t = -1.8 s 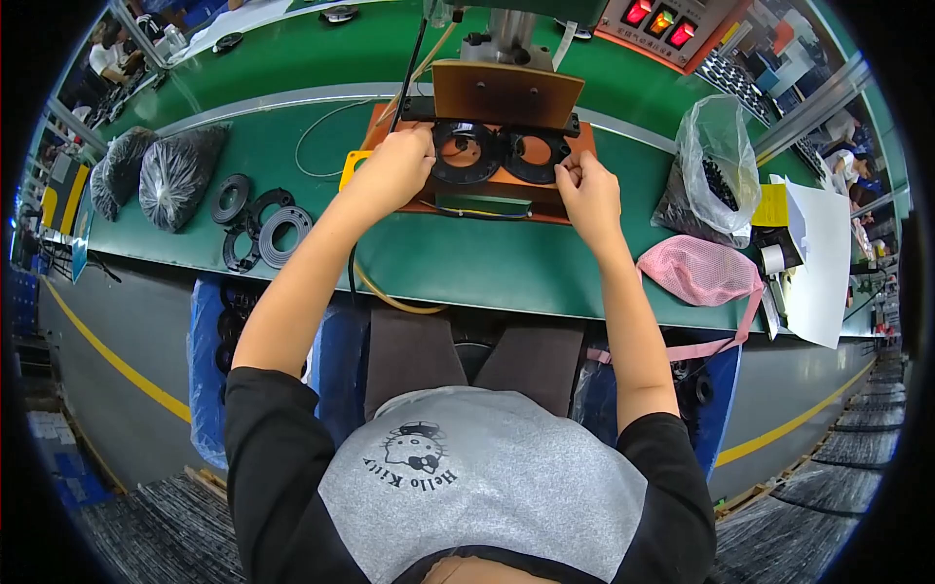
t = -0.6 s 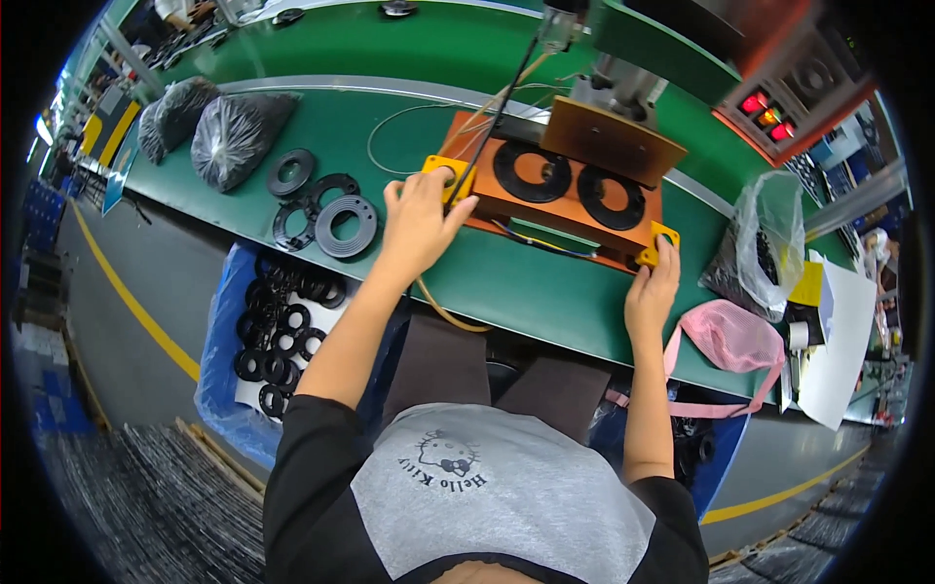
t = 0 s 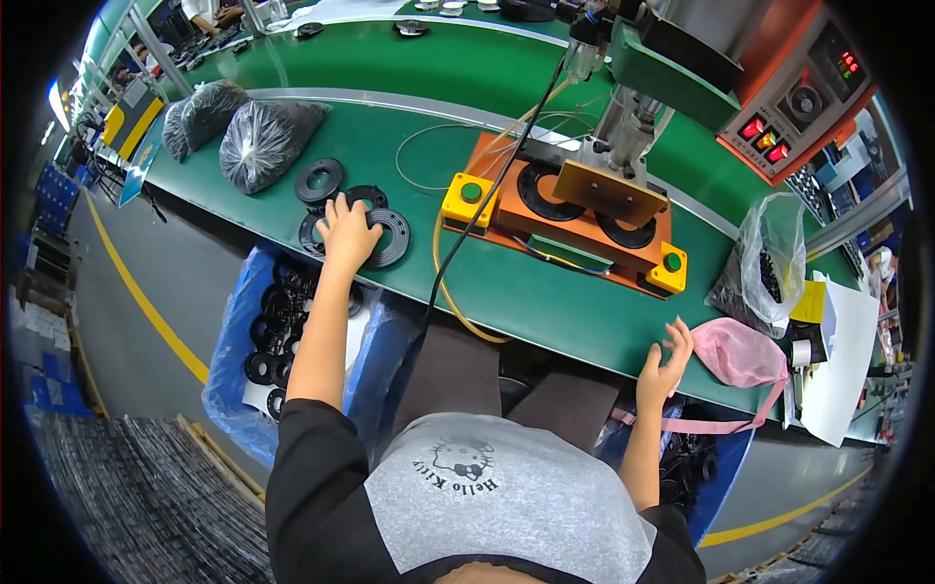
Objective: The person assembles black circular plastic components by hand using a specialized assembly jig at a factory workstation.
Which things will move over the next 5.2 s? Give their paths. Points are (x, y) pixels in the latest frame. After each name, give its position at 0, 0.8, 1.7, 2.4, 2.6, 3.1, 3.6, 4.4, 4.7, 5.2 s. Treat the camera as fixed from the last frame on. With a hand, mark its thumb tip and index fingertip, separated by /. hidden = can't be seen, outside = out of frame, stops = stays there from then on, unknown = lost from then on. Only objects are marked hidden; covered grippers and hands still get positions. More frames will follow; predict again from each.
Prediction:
black plastic ring: (365, 204) (365, 197) (362, 192) (375, 184) (406, 227) (502, 336) (529, 310) (538, 298) stops
black plastic ring: (381, 238) (381, 238) (381, 238) (404, 200) (480, 182) (596, 317) (624, 327) (600, 324) (607, 326) (607, 326)
left hand: (376, 230)/(360, 209) (381, 213)/(373, 194) (390, 181)/(386, 174) (371, 174)/(369, 167) (417, 171)/(408, 178) (551, 295)/(546, 290) (503, 301)/(511, 292) (527, 327)/(543, 314) (528, 314)/(538, 301) (502, 306)/(510, 300)
right hand: (657, 348)/(668, 325) (652, 349)/(658, 332) (644, 347)/(648, 332) (641, 347)/(643, 335) (610, 347)/(618, 328) (584, 341)/(582, 318) (645, 340)/(645, 313) (553, 350)/(593, 320) (709, 288)/(723, 270) (750, 258)/(750, 261)

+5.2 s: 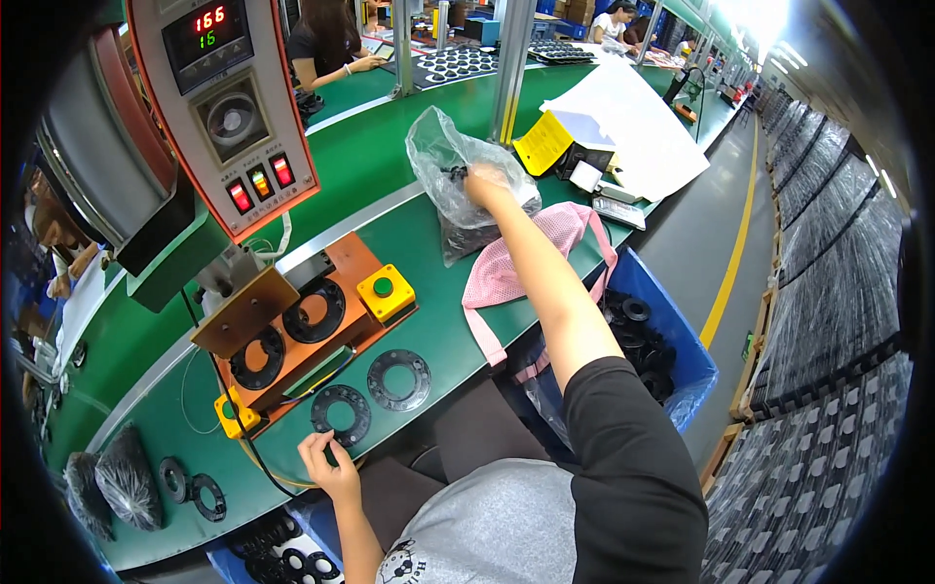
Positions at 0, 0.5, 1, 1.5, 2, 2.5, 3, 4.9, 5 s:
small black plastic clip: hidden hidden (363, 405) (369, 424) (433, 349) (420, 363) (384, 380) hidden hidden
left hand: (332, 444)/(329, 435) (325, 445)/(321, 438) (347, 414)/(341, 407) (344, 434)/(343, 429) (372, 426)/(364, 422) (369, 409)/(364, 407) (369, 423)/(365, 422) (326, 402)/(295, 389) (317, 399)/(280, 380)
right hand: (465, 177)/(471, 177) (485, 156)/(484, 159) (374, 407)/(345, 389) (381, 422)/(345, 406) (449, 360)/(443, 353) (425, 363)/(424, 364) (384, 373)/(383, 368) (380, 368)/(365, 364) (380, 369)/(367, 365)

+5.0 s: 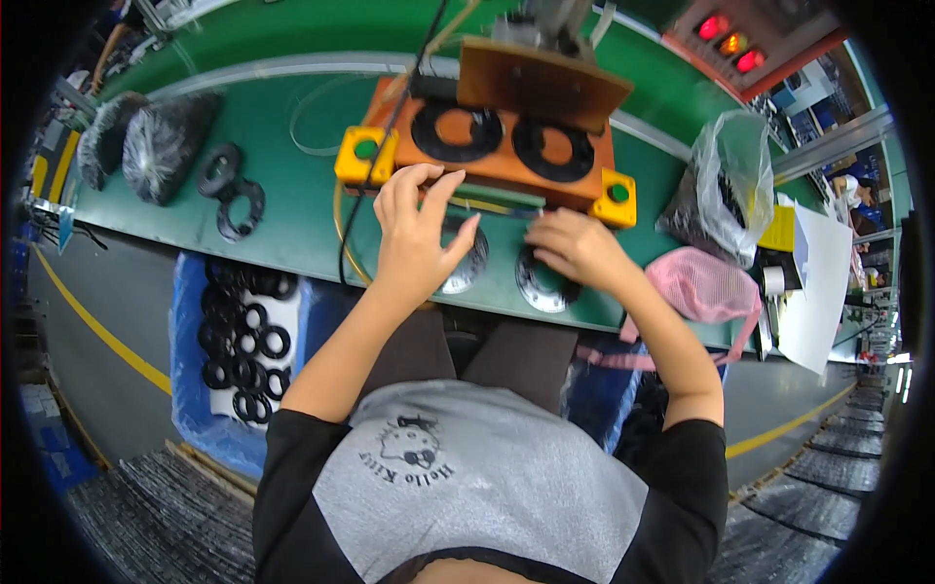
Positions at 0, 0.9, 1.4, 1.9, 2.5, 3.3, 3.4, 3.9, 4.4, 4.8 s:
black plastic ring: (456, 128) (487, 214) (726, 386) hidden hidden hidden hidden hidden hidden hidden
black plastic ring: (554, 147) (551, 238) (728, 385) hidden hidden hidden hidden hidden hidden hidden
black plastic ring: (454, 255) (454, 255) (451, 263) (453, 253) (468, 253) (465, 143) stops
black plastic ring: (548, 277) (548, 277) (548, 277) (548, 277) (558, 288) (555, 158) (549, 153) (551, 156) (557, 162) (557, 162)
left hand: (473, 229)/(462, 182) (444, 205)/(465, 212) (428, 271)/(426, 245) (424, 267)/(419, 246) (435, 274)/(430, 266) (432, 159)/(422, 155) (430, 153)/(420, 149) (426, 152)/(417, 144) (409, 192)/(390, 140) (402, 194)/(369, 156)
right hand: (543, 257)/(537, 243) (614, 228)/(594, 215) (742, 396)/(739, 391) (648, 339)/(659, 330) (576, 313)/(582, 311) (582, 177)/(587, 177) (577, 173)/(583, 173) (580, 179)/(585, 171) (596, 229)/(624, 201) (592, 229)/(624, 201)

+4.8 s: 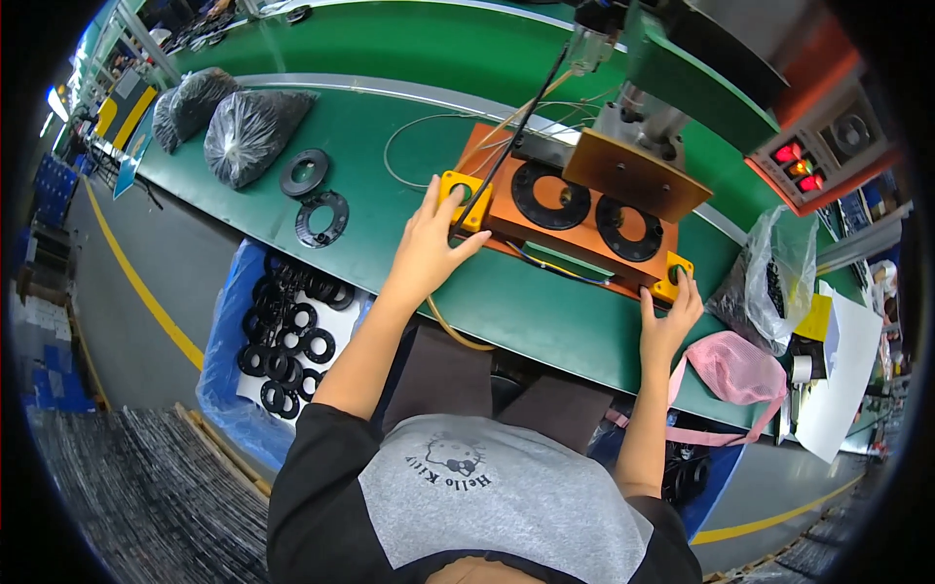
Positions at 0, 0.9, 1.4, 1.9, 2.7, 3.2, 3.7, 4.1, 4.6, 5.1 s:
black plastic ring: (304, 172) (304, 172) (305, 165) (308, 171) (382, 248) (465, 277) (521, 327) (512, 309) (529, 303) (529, 303)
black plastic ring: (321, 219) (321, 219) (325, 211) (336, 212) (461, 305) (583, 345) (608, 356) (618, 330) (611, 339) (611, 339)
left hand: (481, 231)/(454, 188) (348, 193)/(314, 167) (333, 187)/(308, 174) (333, 188)/(316, 176) (450, 254)/(424, 255) (473, 295)/(467, 299) (493, 334)/(510, 294) (494, 298)/(528, 271) (503, 273)/(513, 259) (494, 288)/(501, 277)
right hand: (647, 293)/(680, 271) (643, 345)/(652, 331) (639, 343)/(646, 333) (639, 341)/(645, 332) (460, 357)/(472, 305) (612, 366)/(592, 332) (636, 337)/(628, 315) (633, 320)/(641, 306) (665, 324)/(678, 310) (758, 282)/(760, 280)

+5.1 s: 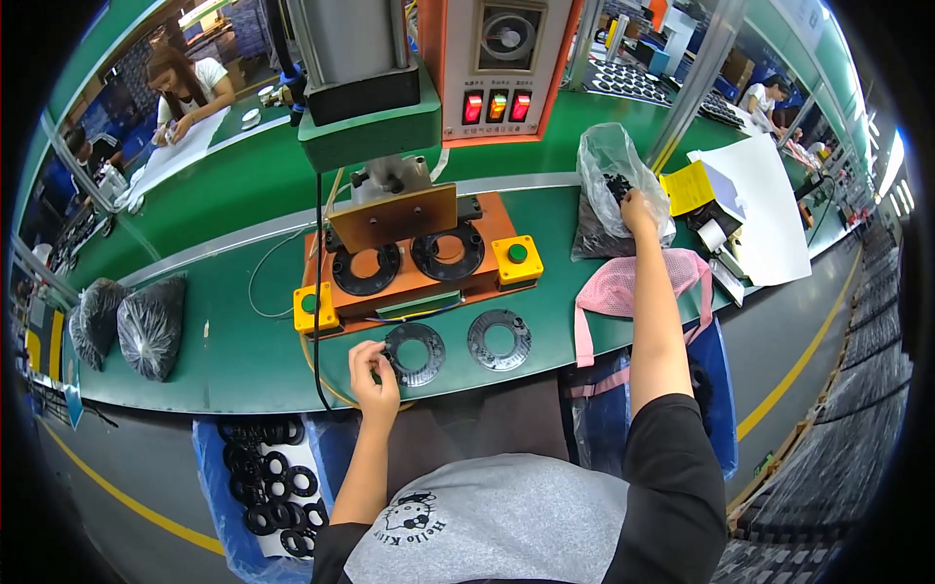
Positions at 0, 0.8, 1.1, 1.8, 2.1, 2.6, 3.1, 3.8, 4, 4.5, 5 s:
small black plastic clip: hidden hidden hidden hidden hidden hidden hidden (450, 401) (456, 381) (466, 372) (470, 384)
left hand: (382, 357)/(381, 346) (387, 354)/(385, 344) (388, 353)/(385, 342) (391, 351)/(391, 342) (392, 351)/(391, 343) (391, 351)/(391, 344) (385, 355)/(381, 347) (432, 400)/(436, 397) (425, 396)/(435, 395) (422, 402)/(406, 404) (420, 409)/(414, 403)
right hand: (623, 200)/(625, 198) (661, 166)/(654, 174) (651, 170)/(647, 170) (654, 171)/(648, 174) (658, 171)/(651, 175) (653, 168)/(648, 175) (641, 210)/(635, 230) (444, 408)/(443, 417) (455, 388)/(438, 391) (469, 378)/(458, 375) (473, 384)/(461, 385)

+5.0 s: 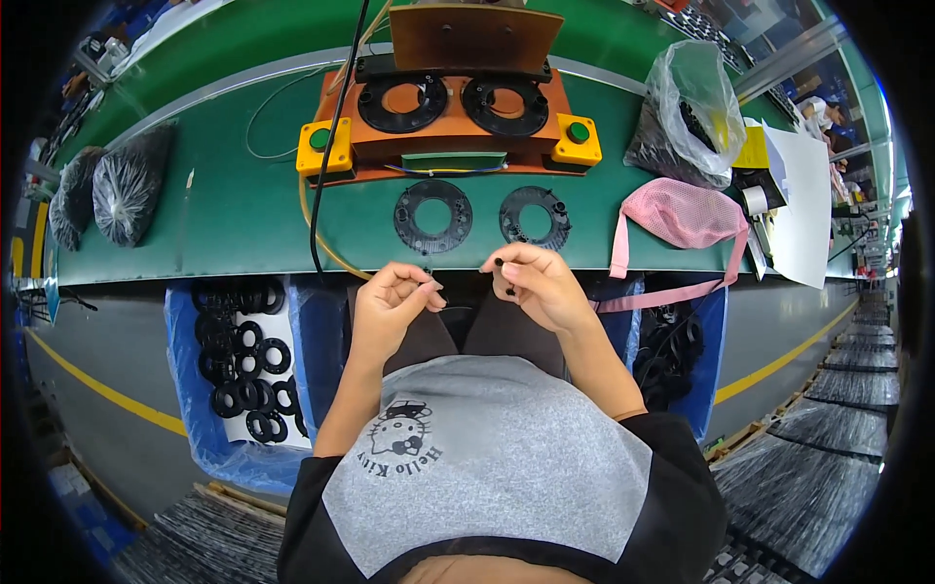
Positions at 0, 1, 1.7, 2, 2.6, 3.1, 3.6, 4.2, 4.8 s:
black plastic ring: (402, 101) (402, 101) (402, 101) (402, 101) (402, 101) (402, 101) (402, 101) (418, 171) (708, 250)
black plastic ring: (504, 104) (504, 104) (504, 104) (504, 104) (504, 104) (504, 104) (504, 104) (530, 171) (710, 248)
small black plastic clip: (500, 264) (521, 305) hidden hidden hidden hidden hidden hidden hidden
left hand: (431, 285)/(424, 276) (465, 232)/(456, 229) (459, 229)/(448, 230) (458, 225)/(448, 228) (459, 222)/(443, 227) (453, 231)/(435, 238) (423, 157)/(393, 107) (371, 180)/(393, 171) (398, 224)/(389, 204)
right hand: (504, 265)/(489, 264) (516, 315)/(523, 302) (512, 253)/(520, 245) (509, 244)/(517, 237) (503, 238)/(512, 215) (507, 234)/(515, 212) (511, 162)/(529, 111) (579, 171)/(540, 177) (737, 261)/(720, 265)

